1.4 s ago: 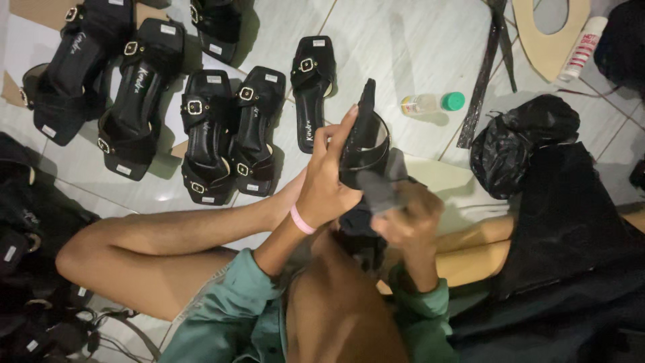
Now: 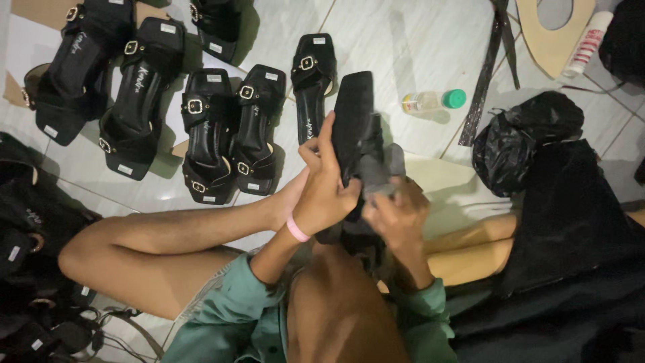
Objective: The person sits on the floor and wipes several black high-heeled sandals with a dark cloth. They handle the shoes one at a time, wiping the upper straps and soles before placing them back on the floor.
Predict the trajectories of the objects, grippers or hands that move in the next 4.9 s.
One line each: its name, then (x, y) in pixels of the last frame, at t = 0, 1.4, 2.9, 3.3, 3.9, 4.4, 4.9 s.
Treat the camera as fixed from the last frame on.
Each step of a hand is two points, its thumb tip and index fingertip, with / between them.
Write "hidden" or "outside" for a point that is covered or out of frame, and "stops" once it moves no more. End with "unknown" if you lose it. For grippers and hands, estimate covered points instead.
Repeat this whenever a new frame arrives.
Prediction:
black buckle sandal: (350, 146) (349, 160) (341, 174) (344, 185) (332, 164) (322, 161) (332, 166)
dark gray cloth: (373, 187) (371, 190) (382, 180) (372, 194) (375, 192) (371, 190) (363, 199)
left hand: (356, 184)/(324, 113) (340, 197)/(348, 122) (324, 202)/(345, 140) (333, 215)/(360, 151) (346, 181)/(312, 129) (339, 184)/(333, 143) (347, 195)/(309, 128)
right hand: (371, 199)/(375, 195) (389, 192)/(390, 191) (396, 189)/(401, 188) (376, 200)/(390, 196) (362, 204)/(374, 192) (356, 198)/(371, 199) (354, 202)/(371, 201)

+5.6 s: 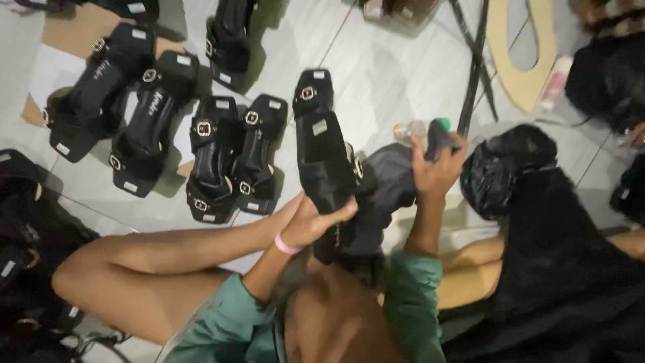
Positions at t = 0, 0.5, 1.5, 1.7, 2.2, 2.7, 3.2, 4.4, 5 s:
black buckle sandal: (328, 182) (339, 189) (325, 187) (324, 187) (325, 186) (324, 184) (323, 190) (320, 199) (269, 176)
dark gray cloth: (387, 182) (392, 170) (405, 169) (414, 176) (402, 173) (396, 175) (397, 176) (369, 223) (351, 210)
clear bottle with green cap: (419, 131) (413, 125) (445, 132) (467, 142) (447, 132) (440, 128) (442, 123) (407, 107) (407, 107)
left hand: (355, 211)/(353, 201) (319, 217)/(354, 165) (343, 209)/(310, 147) (344, 209)/(307, 146) (327, 218)/(318, 147) (280, 170)/(346, 169) (277, 190)/(346, 189) (317, 225)/(325, 181) (277, 197)/(256, 142)
right hand: (417, 139)/(441, 133) (407, 129)/(440, 114) (476, 136)/(492, 142) (502, 154)/(479, 156) (463, 139)/(479, 145) (450, 138)/(466, 136) (457, 135)/(472, 127) (367, 243)/(383, 240) (385, 214)/(377, 191)

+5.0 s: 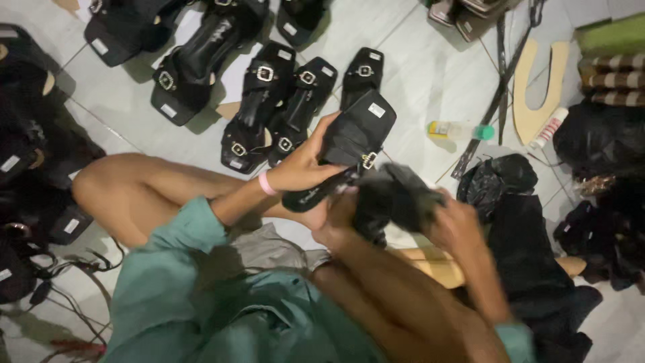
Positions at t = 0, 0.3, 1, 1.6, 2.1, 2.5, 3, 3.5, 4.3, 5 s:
black buckle sandal: (345, 147) (311, 118) (293, 101) (291, 110) (281, 99) (277, 100) (274, 101) (279, 104) (288, 110) (282, 109)
dark gray cloth: (395, 200) (374, 154) (372, 162) (368, 171) (377, 171) (366, 175) (365, 186) (361, 183) (367, 178) (366, 174)
left hand: (347, 170)/(344, 109) (316, 136)/(302, 83) (288, 126)/(285, 68) (297, 134)/(283, 73) (256, 97)/(270, 66) (246, 77)/(291, 85) (252, 82)/(255, 62) (255, 90)/(259, 69) (264, 97)/(269, 75) (262, 96)/(269, 75)
right hand: (427, 212)/(428, 190) (380, 171)/(374, 156) (316, 141)/(319, 132) (311, 155)/(314, 151) (338, 165)/(341, 158) (300, 183)/(307, 169) (292, 215)/(296, 209) (277, 203)/(282, 196) (299, 163)/(305, 158) (300, 176)/(306, 170)

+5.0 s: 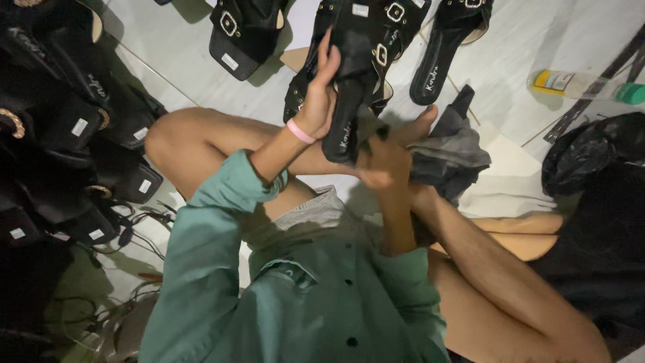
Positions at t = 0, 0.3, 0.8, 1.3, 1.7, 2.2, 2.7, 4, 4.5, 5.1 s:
black buckle sandal: (355, 71) (363, 70) (372, 76) (377, 97) (374, 114) (374, 128) (374, 127) (387, 127) (388, 133) (388, 132)
dark gray cloth: (443, 151) (446, 153) (448, 153) (456, 143) (454, 144) (441, 146) (447, 151) (459, 141) (466, 143) (469, 148)
left hand: (333, 54)/(342, 24) (338, 48)/(348, 24) (359, 73)/(353, 37) (343, 76)/(371, 55) (350, 65)/(391, 78) (359, 77)/(391, 102) (367, 78)/(396, 88) (365, 138)/(400, 101) (372, 153)/(398, 108) (373, 152)/(398, 107)
right hand: (364, 147)/(371, 141) (362, 149)/(368, 144) (368, 111)/(376, 105) (422, 146)/(428, 127) (422, 141)/(421, 128) (425, 150)/(434, 137) (424, 152)/(434, 134) (435, 146)/(439, 133) (419, 153)/(420, 141) (413, 164)/(414, 151)

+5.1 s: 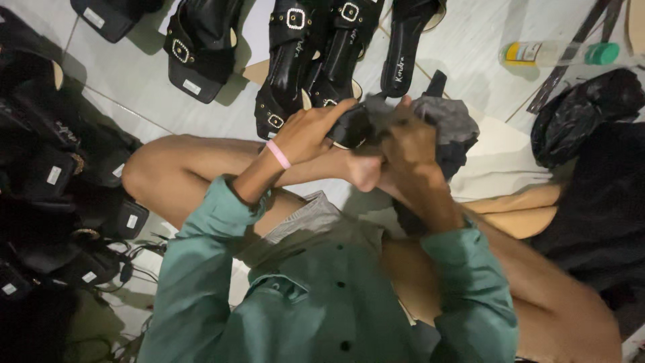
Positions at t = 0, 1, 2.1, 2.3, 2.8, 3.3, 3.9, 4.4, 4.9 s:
black buckle sandal: (350, 125) (352, 123) (305, 74) (326, 101) (411, 145) (481, 100) (445, 53) stops
black buckle sandal: (410, 30) (410, 30) (410, 30) (410, 30) (410, 30) (426, 21) (392, 91) (372, 104) (354, 109)
dark gray cloth: (435, 126) (436, 127) (438, 140) (433, 139) (454, 127) (433, 143) (492, 131) (482, 123) (483, 124)
clear bottle with green cap: (558, 53) (558, 53) (558, 53) (558, 53) (558, 53) (558, 53) (558, 53) (558, 53) (550, 66)
left hand: (342, 147)/(356, 98) (336, 141)/(354, 98) (307, 89)/(292, 34) (318, 110)/(327, 47) (343, 99)/(348, 60) (423, 9)/outside (386, 68)/(409, 18) (365, 81)/(380, 38) (350, 94)/(358, 38)
right hand: (385, 151)/(384, 138) (388, 146)/(392, 139) (409, 126)/(408, 123) (429, 111)/(426, 113) (462, 144)/(454, 130) (485, 140)/(472, 128) (580, 71)/(609, 77) (571, 70)/(602, 80) (558, 60)/(584, 77)

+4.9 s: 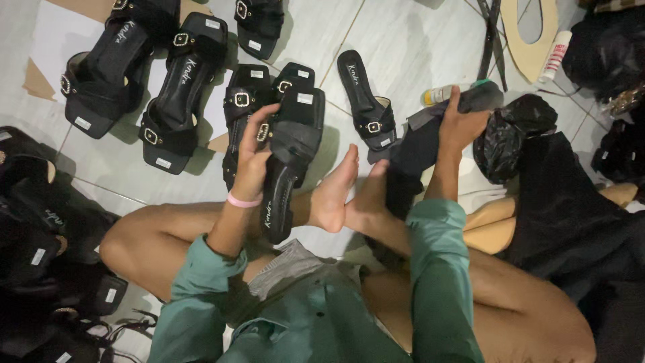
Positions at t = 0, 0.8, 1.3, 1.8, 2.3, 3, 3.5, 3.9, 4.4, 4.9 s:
black buckle sandal: (292, 159) (286, 166) (288, 172) (278, 174) (280, 176) (284, 179) (283, 176) (289, 176) (287, 176) (282, 172)
dark gray cloth: (419, 149) (421, 155) (424, 150) (412, 146) (374, 171) (378, 173) (382, 170) (386, 171) (376, 178) (379, 179)
clear bottle with green cap: (453, 94) (495, 110) (469, 102) (434, 101) stops
left hand: (282, 148)/(276, 107) (276, 160)/(270, 124) (285, 169)/(280, 128) (296, 180)/(283, 130) (297, 181)/(288, 130) (295, 183)/(286, 131) (296, 181)/(287, 131) (299, 182)/(287, 131) (292, 180)/(282, 131) (288, 180)/(277, 127)
right hand: (455, 88)/(481, 96) (506, 121)/(508, 138) (501, 103)/(519, 119) (455, 112)/(469, 110) (328, 188)/(323, 175) (335, 202)/(338, 196) (341, 194)/(342, 191) (328, 190)/(322, 179) (316, 201)/(318, 189) (326, 201)/(324, 189)

